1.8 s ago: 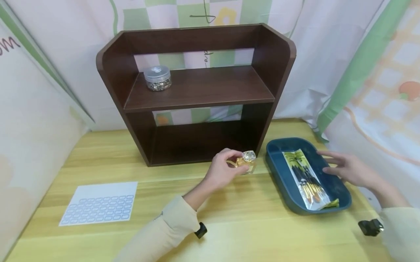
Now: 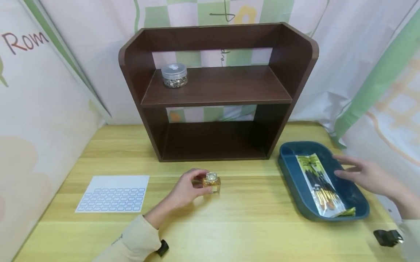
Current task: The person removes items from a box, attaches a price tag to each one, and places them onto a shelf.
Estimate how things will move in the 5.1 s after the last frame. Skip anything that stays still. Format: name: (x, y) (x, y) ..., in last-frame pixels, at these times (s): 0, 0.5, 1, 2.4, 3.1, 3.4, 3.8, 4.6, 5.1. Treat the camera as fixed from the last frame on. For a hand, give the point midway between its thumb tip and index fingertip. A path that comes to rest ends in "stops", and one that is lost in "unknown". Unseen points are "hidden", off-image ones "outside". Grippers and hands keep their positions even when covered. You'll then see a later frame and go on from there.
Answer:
sheet of price labels: (114, 194) (114, 194) (114, 194) (115, 193) (116, 192) (118, 190) (127, 190) (125, 183) (131, 190)
left hand: (220, 182) (186, 172) (134, 173) (108, 185) (113, 181) (116, 174) (127, 170) (124, 169) (128, 173)
right hand: (342, 164) (317, 147) (272, 145) (162, 164) (142, 172) (137, 173) (133, 160) stops

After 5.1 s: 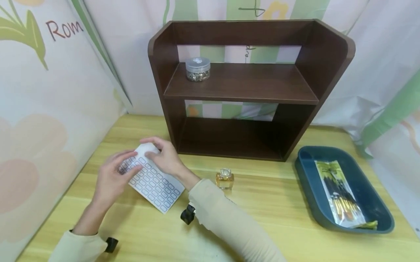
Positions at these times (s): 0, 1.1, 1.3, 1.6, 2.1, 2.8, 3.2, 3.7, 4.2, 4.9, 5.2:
sheet of price labels: (150, 178) (147, 176) (147, 176) (146, 177) (147, 177) (146, 177) (141, 179) (138, 180) stops
small price tag sticker: hidden hidden hidden hidden hidden (149, 160) (159, 173) (188, 187) (216, 190) (229, 186) (228, 185)
left hand: (147, 161) (146, 159) (145, 159) (145, 160) (145, 162) (141, 160) (134, 162) (130, 170) (134, 169) (209, 170) (225, 177)
right hand: (152, 147) (149, 153) (148, 153) (148, 155) (148, 157) (159, 159) (169, 173) (199, 188) (227, 193) (240, 189) (239, 187)

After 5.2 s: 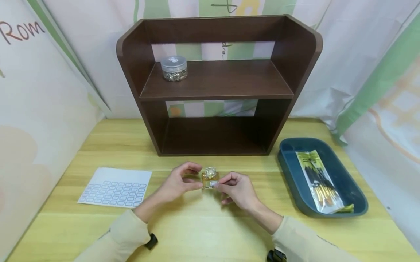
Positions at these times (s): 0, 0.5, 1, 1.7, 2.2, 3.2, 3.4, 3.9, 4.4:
glass perfume bottle: (210, 179) (211, 179) (213, 178) (213, 178) (213, 179) (214, 178) (214, 178) (219, 145) (247, 88)
small price tag sticker: (214, 184) (214, 183) (216, 182) (215, 181) (215, 181) (215, 181) (215, 181) (221, 146) (249, 87)
left hand: (210, 177) (215, 178) (217, 178) (217, 177) (218, 178) (218, 179) (218, 178) (222, 145) (247, 86)
right hand: (225, 186) (226, 184) (227, 183) (240, 180) (297, 122) (323, 28) (321, 30) stops

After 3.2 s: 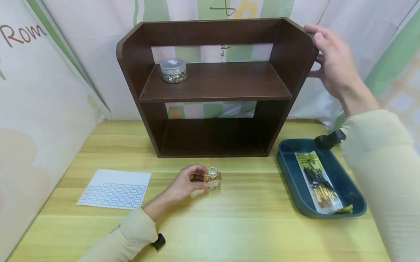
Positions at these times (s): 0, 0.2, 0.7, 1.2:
glass perfume bottle: (213, 179) (213, 179) (218, 146) (244, 89)
small price tag sticker: (215, 183) (215, 183) (219, 147) (247, 88)
left hand: (217, 180) (217, 179) (221, 146) (245, 87)

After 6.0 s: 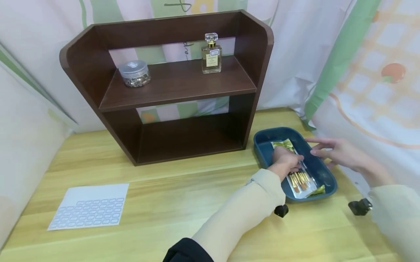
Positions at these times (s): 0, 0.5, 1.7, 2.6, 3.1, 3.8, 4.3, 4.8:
black gel pen: (306, 168) (305, 167) (311, 164) (295, 156) (286, 154) (230, 178) (187, 186) (172, 196)
left hand: (308, 157) (309, 158) (316, 155) (303, 143) (296, 143) (249, 158) (212, 167) (201, 178)

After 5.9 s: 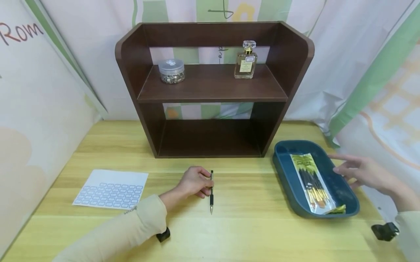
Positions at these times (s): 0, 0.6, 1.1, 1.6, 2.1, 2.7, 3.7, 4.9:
sheet of price labels: (112, 189) (112, 189) (112, 189) (112, 189) (114, 188) (114, 190) (126, 178) (128, 180)
black gel pen: (211, 191) (202, 196) stops
left hand: (221, 180) (215, 180) (175, 176) (132, 177) (113, 183) (104, 185) (122, 170) (126, 169)
right hand: (340, 162) (337, 157) (294, 144) (228, 155) (184, 166) (155, 165) (126, 160) (129, 161)

